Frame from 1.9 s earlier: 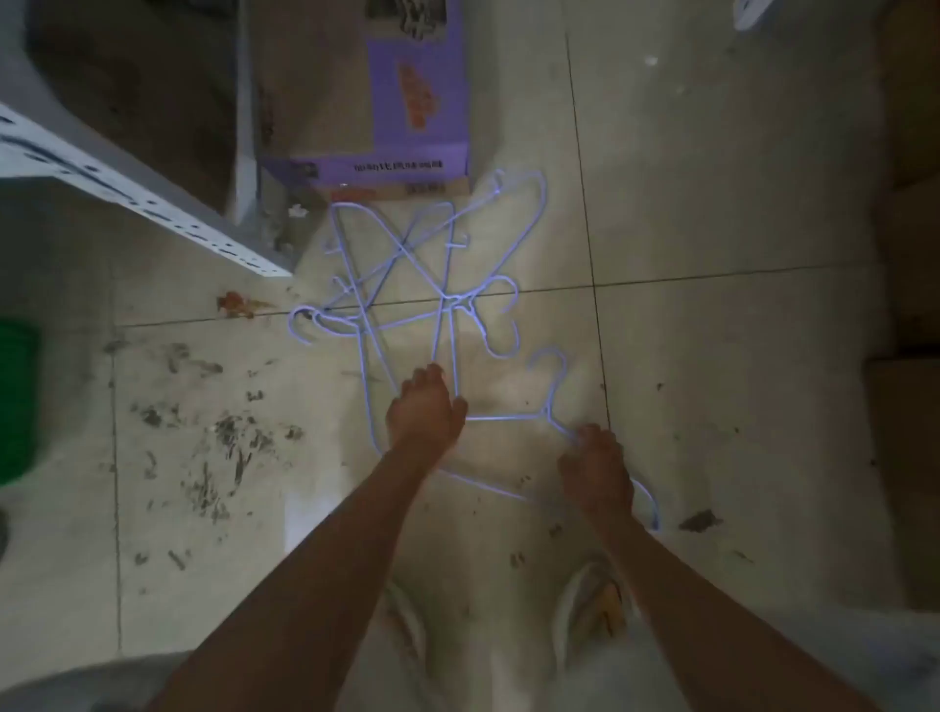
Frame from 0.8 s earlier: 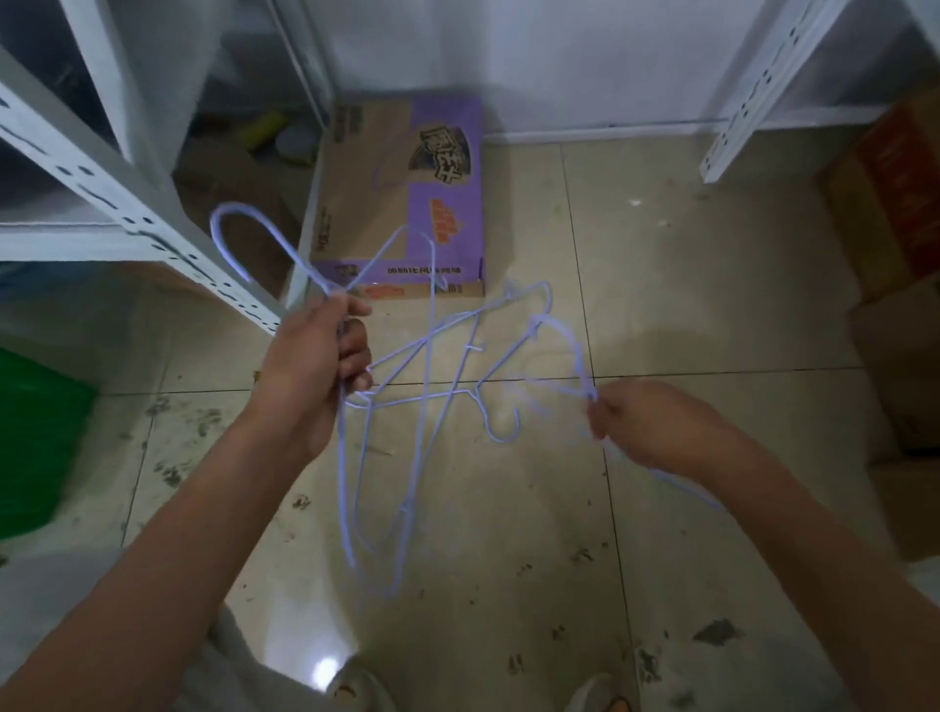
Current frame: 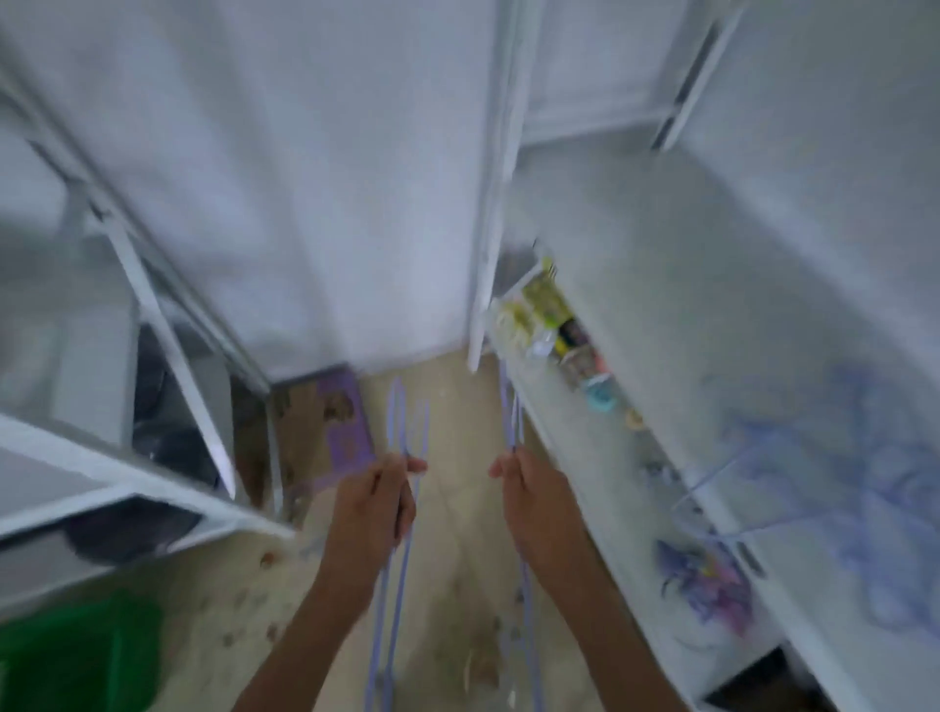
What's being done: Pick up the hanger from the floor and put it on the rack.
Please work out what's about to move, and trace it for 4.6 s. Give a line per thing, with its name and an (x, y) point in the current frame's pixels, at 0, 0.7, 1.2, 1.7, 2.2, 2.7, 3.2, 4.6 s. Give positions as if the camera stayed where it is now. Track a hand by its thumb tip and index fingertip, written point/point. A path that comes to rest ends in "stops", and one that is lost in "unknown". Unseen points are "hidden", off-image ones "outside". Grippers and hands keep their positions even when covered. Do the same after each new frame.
lavender plastic hanger: (397, 536) (746, 559) (755, 440) (761, 364) (761, 379) (782, 392) (777, 381) (777, 381)
lavender plastic hanger: (521, 529) outside (911, 614) (893, 590) outside outside outside outside
left hand: (394, 455)/(425, 470) (796, 497)/(823, 555) (865, 499)/(834, 501) (854, 431)/(839, 427) (815, 437)/(799, 432) (816, 443)/(828, 432) (753, 515)/(761, 498) (758, 450)/(769, 442)
right hand: (511, 457)/(496, 471) outside outside outside outside outside outside outside

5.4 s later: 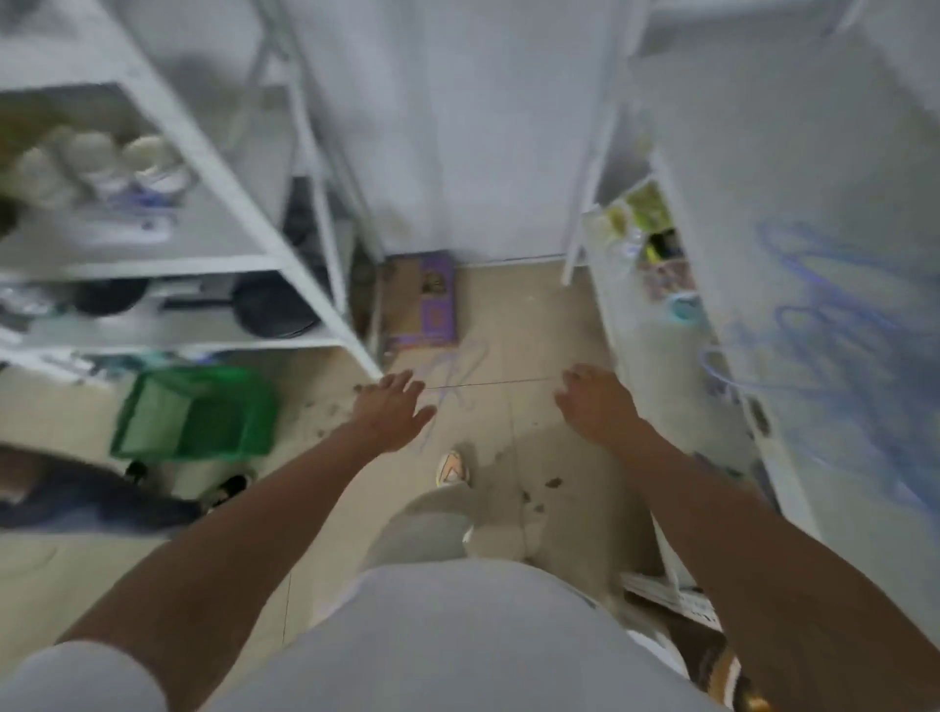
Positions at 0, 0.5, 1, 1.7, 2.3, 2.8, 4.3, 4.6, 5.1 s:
lavender plastic hanger: (441, 385) (441, 385) (441, 385) (425, 397) (425, 382) (413, 338) (356, 259) (346, 205) (374, 223)
lavender plastic hanger: (458, 364) (458, 364) (458, 364) (446, 370) (458, 364) (468, 326) (546, 242) (555, 246) (436, 309)
left hand: (431, 405)/(420, 381) (309, 424)/(302, 410) (353, 390)/(348, 393) (410, 411)/(399, 415) (405, 382)/(411, 387) (388, 337)/(398, 344) (336, 241)/(346, 261) (359, 207)/(367, 224) (398, 213)/(383, 217)
right hand: (563, 386)/(572, 381) (423, 383)/(438, 378) (427, 364)/(434, 360) (454, 391)/(454, 385) (453, 384)/(449, 383) (452, 365)/(449, 359) (518, 291)/(508, 286) (512, 235)/(509, 240) (483, 282)/(476, 269)

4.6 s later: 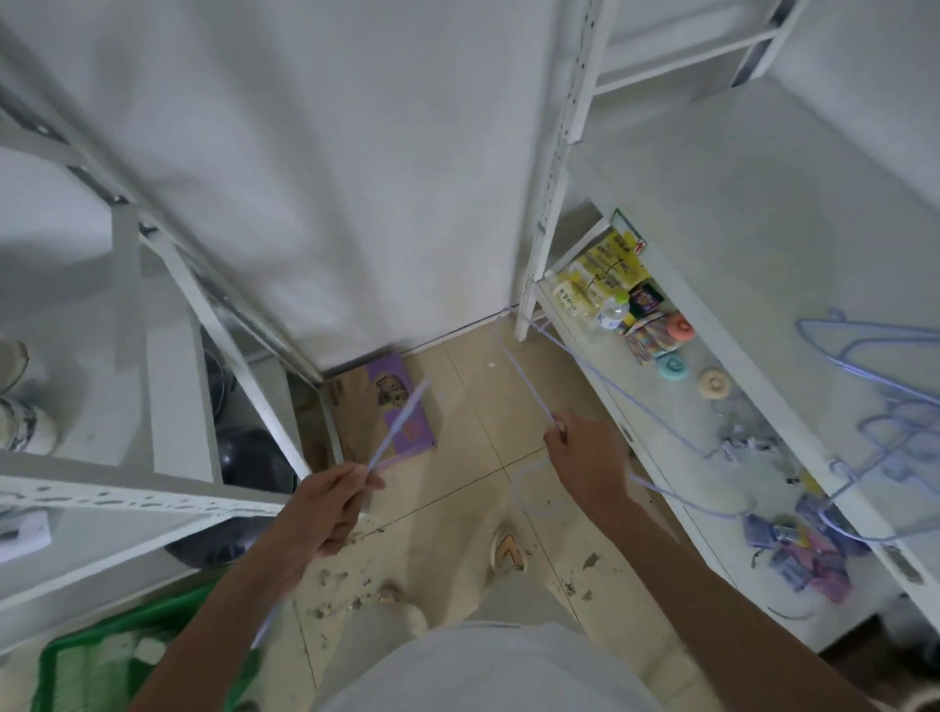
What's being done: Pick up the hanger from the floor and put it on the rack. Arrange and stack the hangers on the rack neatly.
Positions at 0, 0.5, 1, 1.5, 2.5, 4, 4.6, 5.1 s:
lavender plastic hanger: (350, 492) (411, 502) (545, 572) (721, 592) outside (929, 364) stops
lavender plastic hanger: (617, 433) (542, 606) outside outside outside outside stops
left hand: (357, 469)/(377, 491) (416, 463)/(407, 489) (600, 572)/(623, 577) (827, 559)/(853, 592) outside (862, 521)/(857, 470) (853, 504)/(867, 469) (908, 433)/(933, 410)
right hand: (556, 427)/(551, 432) (583, 548)/(565, 532) outside outside outside outside outside outside

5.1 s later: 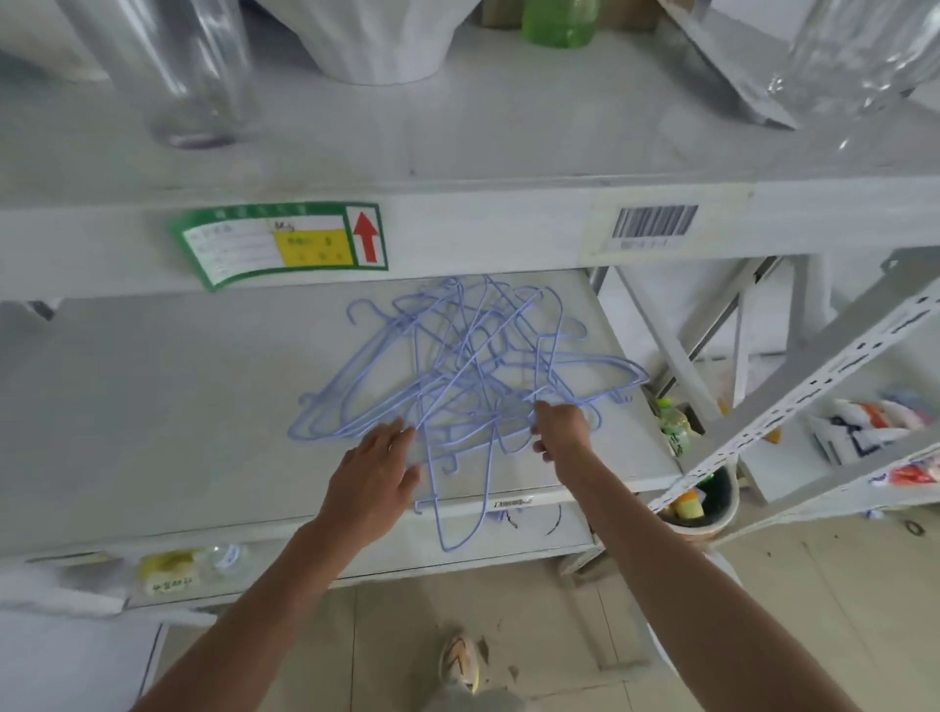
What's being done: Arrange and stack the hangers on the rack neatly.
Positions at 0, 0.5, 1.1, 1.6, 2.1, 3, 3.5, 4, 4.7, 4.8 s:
lavender plastic hanger: (477, 411) (494, 416) (451, 436) (385, 463) (338, 459) (381, 443) (398, 452) (389, 468) (410, 497) (414, 503)
lavender plastic hanger: hidden hidden (509, 353) (468, 373) (448, 364) (413, 422) hidden hidden hidden hidden
left hand: (412, 462)/(407, 426) (438, 479)/(452, 462) (460, 359)/(496, 375) (368, 405)/(389, 408) (319, 394)/(340, 400) (392, 389)/(411, 387) (384, 397)/(393, 372) (387, 397)/(404, 400) (417, 436)/(433, 438) (419, 441)/(436, 444)
right hand: (542, 404)/(531, 425) (529, 395)/(526, 412) (458, 401)/(453, 393) (483, 373)/(488, 374) (478, 356)/(473, 373) (432, 356)/(433, 390) (409, 418)/(379, 467) (392, 464)/(368, 491) (518, 381)/(538, 378) (526, 387)/(532, 385)

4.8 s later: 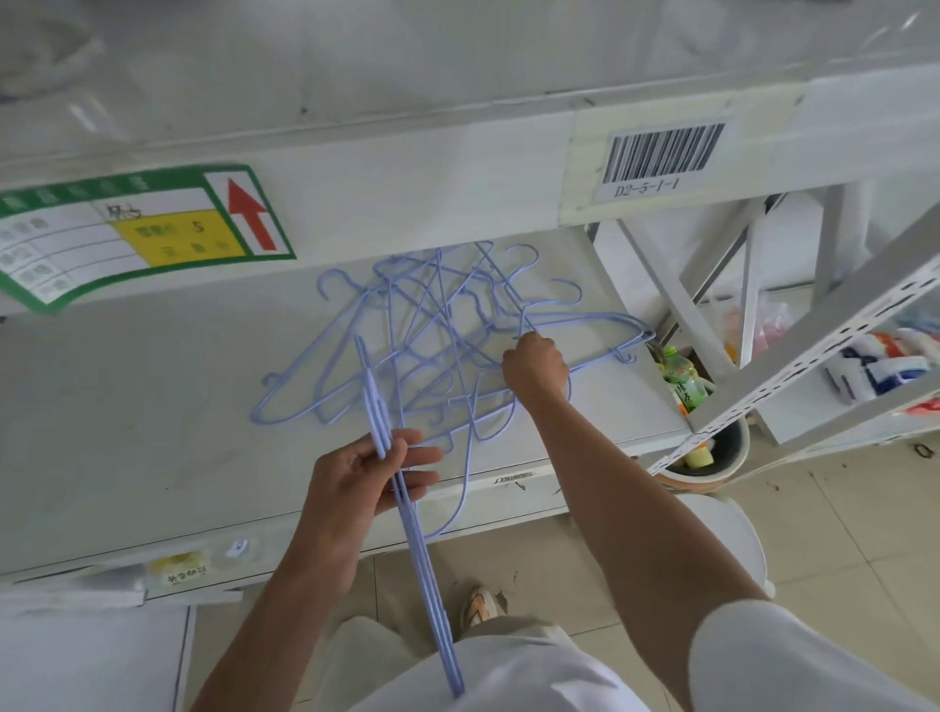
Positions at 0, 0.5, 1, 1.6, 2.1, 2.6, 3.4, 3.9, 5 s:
lavender plastic hanger: (502, 326) (514, 337) (509, 388) (400, 466) hidden hidden hidden hidden hidden
lavender plastic hanger: (404, 499) (403, 468) (333, 443) (335, 489) (248, 624) (229, 688) (322, 479) (311, 525) outside
lavender plastic hanger: hidden hidden hidden hidden hidden (409, 349) (409, 349) (379, 335) (344, 384)
left hand: (400, 436)/(420, 436) (406, 413)/(423, 409) (330, 352)/(356, 354) (376, 434)/(391, 447) (286, 506)/(318, 488) (250, 538)/(283, 529) (313, 413)/(338, 407) (288, 460)/(314, 449) outside
right hand: (520, 355)/(527, 352) (552, 351)/(546, 360) (583, 417)/(581, 423) (492, 368)/(489, 373) (348, 530)/(335, 553) outside (441, 396)/(444, 400) (411, 384)/(420, 399) (374, 426)/(378, 443)

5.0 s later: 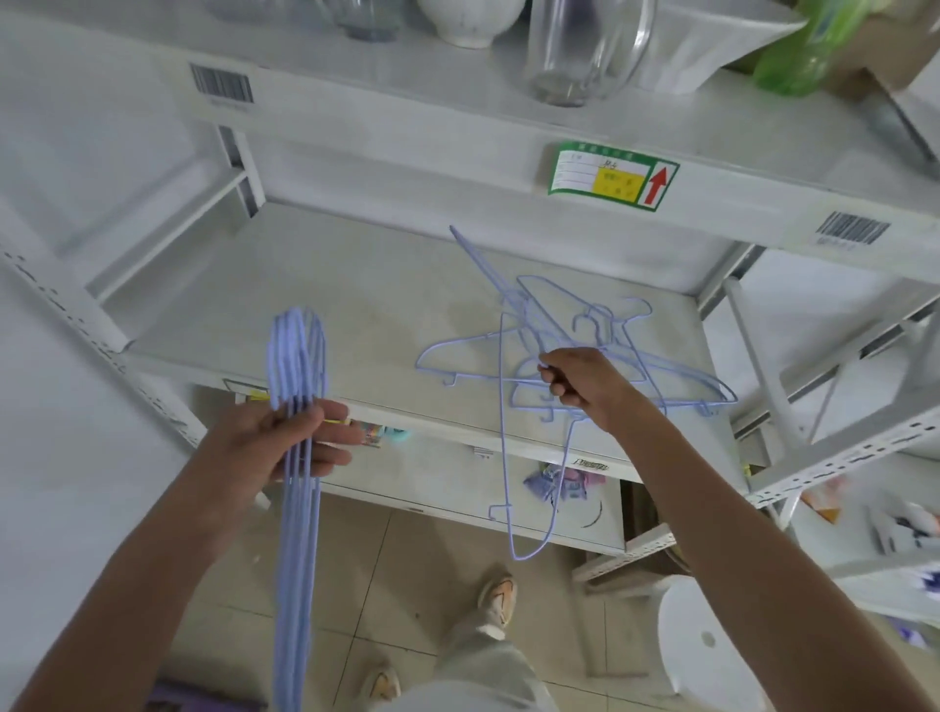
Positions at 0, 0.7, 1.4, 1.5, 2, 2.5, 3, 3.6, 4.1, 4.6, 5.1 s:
lavender plastic hanger: (300, 492) (436, 413) (404, 455) (399, 462) (210, 484) (105, 516) (310, 542) (341, 565) (377, 526) (385, 485) (397, 511)
lavender plastic hanger: (536, 323) (594, 294) (593, 280) (587, 280) (455, 330) (370, 404) (328, 548) (360, 568) hidden hidden hidden
left hand: (315, 408)/(341, 409) (454, 354)/(469, 362) (422, 392)/(437, 400) (414, 398)/(431, 405) (234, 367)/(272, 372) (84, 411)/(128, 409) (320, 482)/(337, 492) (365, 499)/(378, 496) (333, 444)/(346, 448) (372, 438)/(328, 488) (414, 457)/(431, 500)
right hand: (541, 360)/(543, 370) (587, 287)/(589, 294) (625, 265)/(635, 277) (623, 266)/(630, 283) (531, 355)/(571, 357) (455, 381)/(481, 375) (319, 446)/(356, 453) (380, 531)/(366, 574) (397, 506)/(408, 556) (457, 449)/(503, 474) (391, 441)/(365, 468)

